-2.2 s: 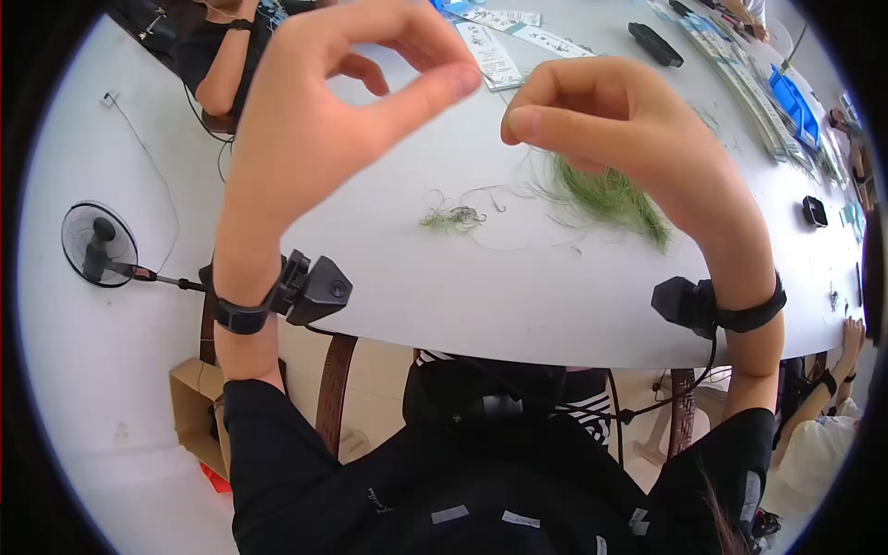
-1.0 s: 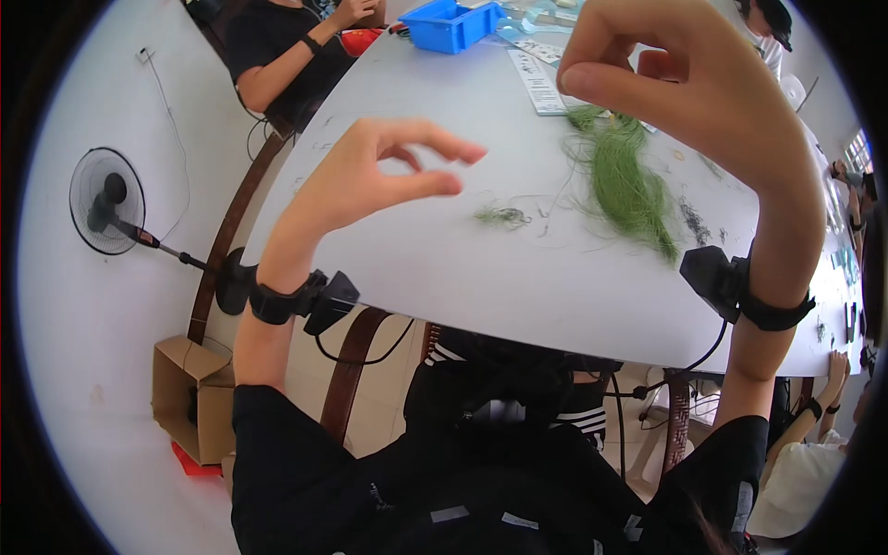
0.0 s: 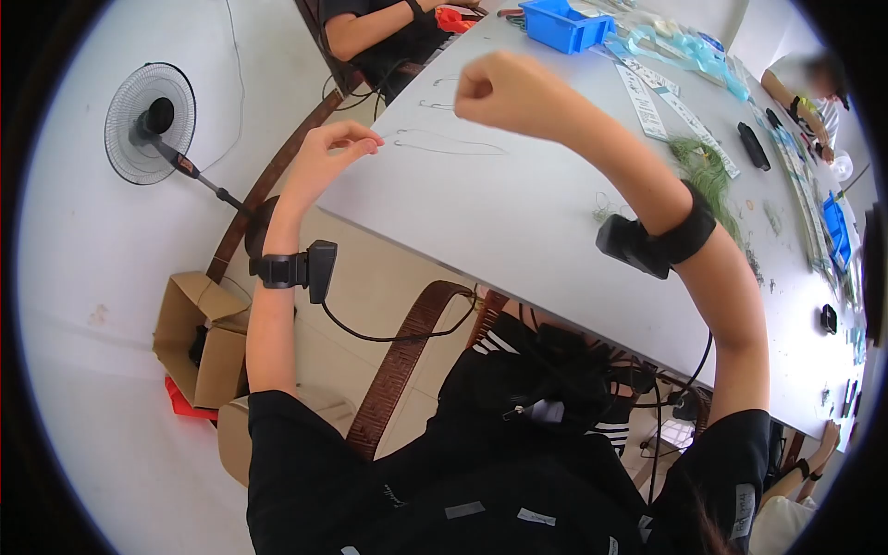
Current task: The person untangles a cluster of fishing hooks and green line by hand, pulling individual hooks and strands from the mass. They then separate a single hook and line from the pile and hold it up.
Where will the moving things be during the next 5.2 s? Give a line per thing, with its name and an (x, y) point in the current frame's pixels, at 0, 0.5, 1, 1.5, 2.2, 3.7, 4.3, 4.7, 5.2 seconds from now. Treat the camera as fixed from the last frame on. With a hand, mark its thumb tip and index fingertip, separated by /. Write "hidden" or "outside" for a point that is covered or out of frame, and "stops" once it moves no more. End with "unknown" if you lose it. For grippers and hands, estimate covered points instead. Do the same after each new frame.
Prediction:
single green line with hook: (452, 111) (494, 117) (503, 59) (520, 50) stops
single green line with hook: (441, 94) (441, 94) (441, 94) (485, 83) (505, 76) (495, 75) (495, 74) (497, 66) (504, 68)
single green line with hook: (450, 143) (450, 143) (450, 143) (450, 143) (451, 126) hidden (481, 84) (484, 82) (489, 80)
single green line with hook: (450, 168) (450, 168) (450, 168) (450, 168) (450, 168) (467, 114) stops
left hand: (375, 144)/(376, 147) (392, 134)/(403, 132) (452, 68)/(461, 64) (428, 89)/(443, 89) (417, 119)/(423, 114) (449, 78)/(463, 71) (443, 78)/(460, 67) (436, 87)/(447, 77) (435, 78)/(466, 69)
right hand: (463, 107)/(472, 106) (528, 110)/(522, 115) (544, 83)/(530, 74) (523, 107)/(504, 101) (524, 140)/(496, 129) (520, 112)/(503, 99) (527, 115)/(511, 94) (535, 104)/(518, 85) (555, 94)/(532, 78)

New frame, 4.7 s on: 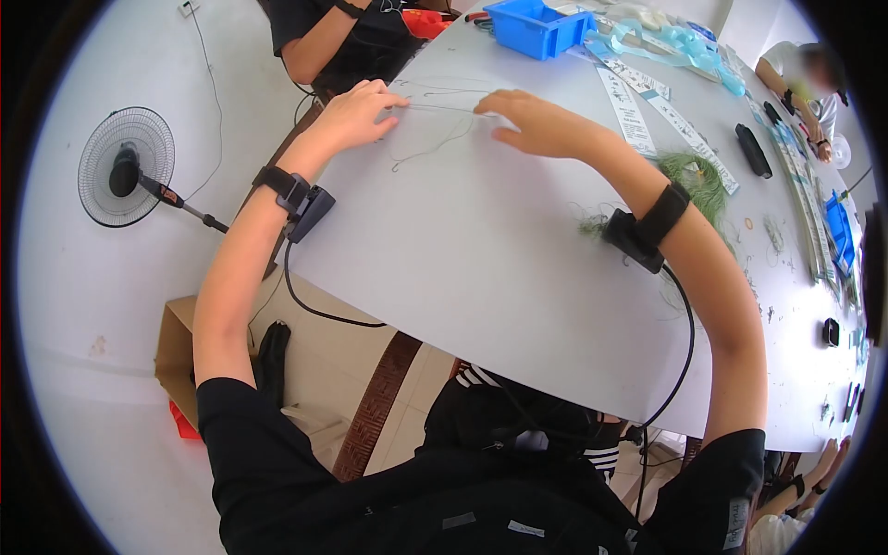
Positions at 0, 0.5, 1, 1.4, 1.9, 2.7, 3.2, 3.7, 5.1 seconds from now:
tangled cluster of hooks and green line: (592, 226) (592, 226) (592, 226) (592, 226) (592, 226) (592, 226) (592, 226) (592, 226) (672, 221)
single green line with hook: (431, 147) (431, 147) (431, 147) (427, 148) (433, 166) (435, 165) (441, 165) (451, 160) (451, 160)
left hand: (390, 119)/(403, 105) (389, 107)/(424, 92) (381, 95)/(397, 91) (368, 113)/(388, 109) (376, 115)/(395, 114) (383, 108)/(397, 106) (390, 106)/(397, 97) (390, 142)/(396, 137) (621, 171)/(605, 174)
right hand: (499, 132)/(479, 110) (523, 115)/(497, 98) (513, 143)/(476, 126) (502, 152)/(465, 131) (517, 190)/(480, 167) (513, 188)/(478, 165) (513, 188)/(480, 165) (499, 161)/(473, 148) (798, 230)/(787, 216)

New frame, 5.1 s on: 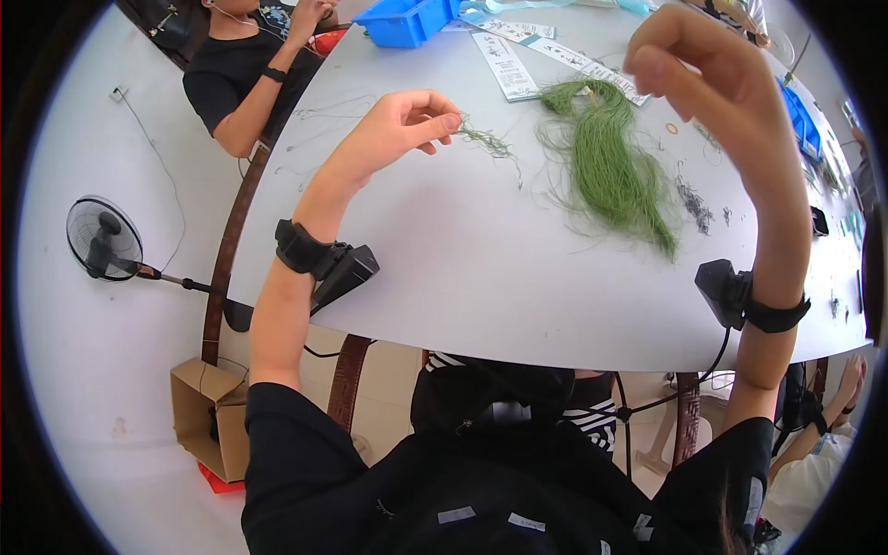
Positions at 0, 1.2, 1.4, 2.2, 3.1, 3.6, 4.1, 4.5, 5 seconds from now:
tangled cluster of hooks and green line: (484, 140) (448, 127) (454, 129) (472, 154) (464, 146) (464, 144) (482, 106) (506, 114) (507, 150)
left hand: (462, 119)/(456, 128) (424, 103)/(432, 110) (433, 101)/(435, 111) (466, 120)/(455, 138) (442, 108)/(433, 128) (427, 100)/(439, 116) (437, 116)/(425, 139) (445, 150)/(434, 155) (479, 118)/(483, 96)
right hand: (648, 78)/(636, 73) (682, 12)/(695, 9) (603, 91)/(594, 74) (487, 132)/(496, 134) (496, 179)/(503, 178) (481, 161)/(490, 160) (558, 43)/(572, 72) (577, 21)/(592, 68) (508, 87)/(525, 129)

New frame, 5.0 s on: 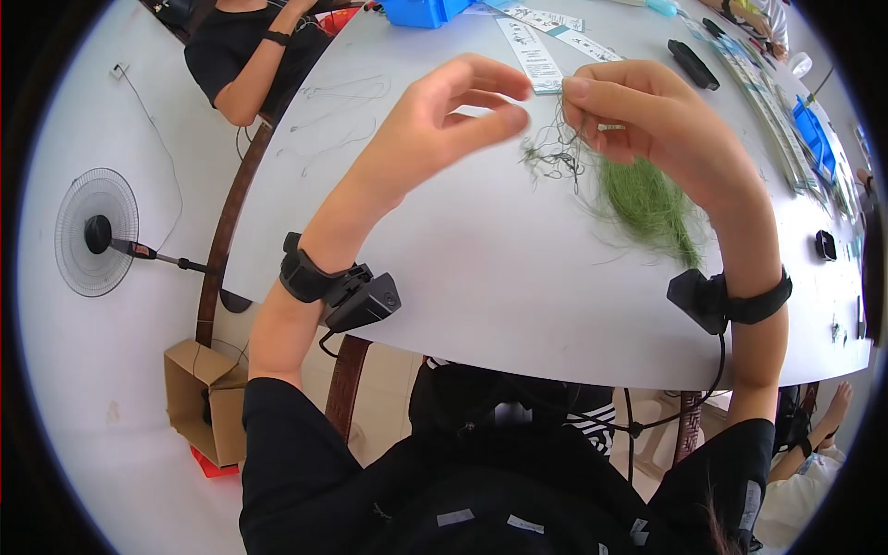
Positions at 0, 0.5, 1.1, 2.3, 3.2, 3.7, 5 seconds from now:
tangled cluster of hooks and green line: (555, 155) (539, 172) (538, 162) (514, 171) (491, 173) (503, 178) (554, 163)
left hand: (523, 115)/(525, 88) (551, 155)/(542, 149) (540, 155)/(530, 152) (489, 133)/(482, 123) (484, 123)/(473, 127) (494, 128)/(474, 142) (393, 68)/(414, 91)
right hand: (567, 85)/(576, 135) (579, 51)/(577, 52) (569, 143)/(576, 130) (521, 128)/(527, 151) (520, 144)/(525, 137) (501, 162)/(509, 154) (561, 132)/(569, 131)

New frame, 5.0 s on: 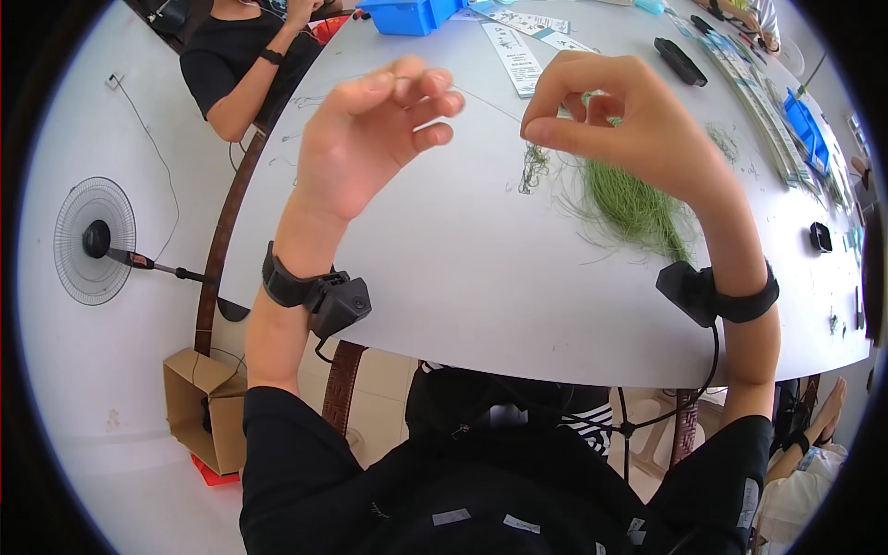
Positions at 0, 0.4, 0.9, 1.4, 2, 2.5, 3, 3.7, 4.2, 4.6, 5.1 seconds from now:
tangled cluster of hooks and green line: (533, 165) (522, 208) (522, 213) (509, 186) (513, 135) (521, 117) (534, 119) (529, 126) (570, 106) (577, 106) (576, 97)
left hand: (372, 80)/(394, 101) (290, 55)/(310, 47) (188, 81)/(190, 83) (459, 137)/(459, 139) (507, 117)/(489, 118) (495, 137)/(488, 136) (503, 126)/(502, 110) (516, 154)/(483, 152) (552, 127)/(537, 104) (554, 123)/(539, 123) (557, 103)/(545, 93)
right hand: (539, 135)/(548, 133) (519, 187)/(530, 187) (522, 198)/(529, 196) (516, 153)/(505, 162) (533, 110)/(521, 122) (547, 84)/(544, 89) (546, 88)/(551, 95) (581, 57)/(569, 67) (586, 52)/(575, 65) (601, 19)/(590, 42) (598, 32)/(587, 54)

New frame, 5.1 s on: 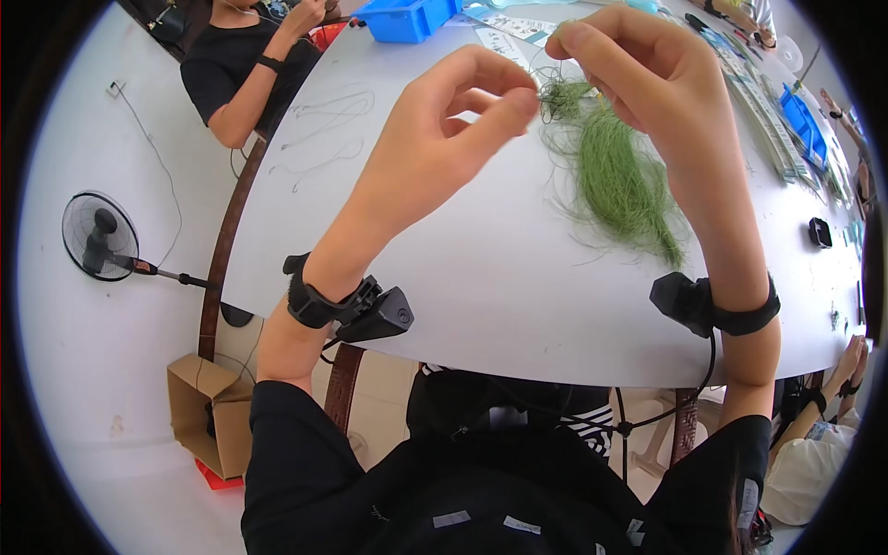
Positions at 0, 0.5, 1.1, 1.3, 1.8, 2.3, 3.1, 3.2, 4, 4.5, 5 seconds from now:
tangled cluster of hooks and green line: (556, 100) (553, 125) (523, 128) (529, 132) (516, 125) (517, 129) (521, 127) (522, 126) (501, 112) (505, 117) (516, 123)
left hand: (538, 107)/(528, 97) (539, 112)/(529, 116) (516, 117)/(506, 116) (523, 127)/(512, 123) (511, 109)/(500, 114) unknown
right hand: (573, 35)/(565, 58) (567, 41)/(556, 49) (552, 81)/(532, 49) (548, 94)/(528, 77) (584, 78)/(577, 71) (623, 0)/(611, 28) outside outside/(621, 6) (615, 65)/(628, 108) (648, 12)/(652, 65) (640, 11)/(620, 44)

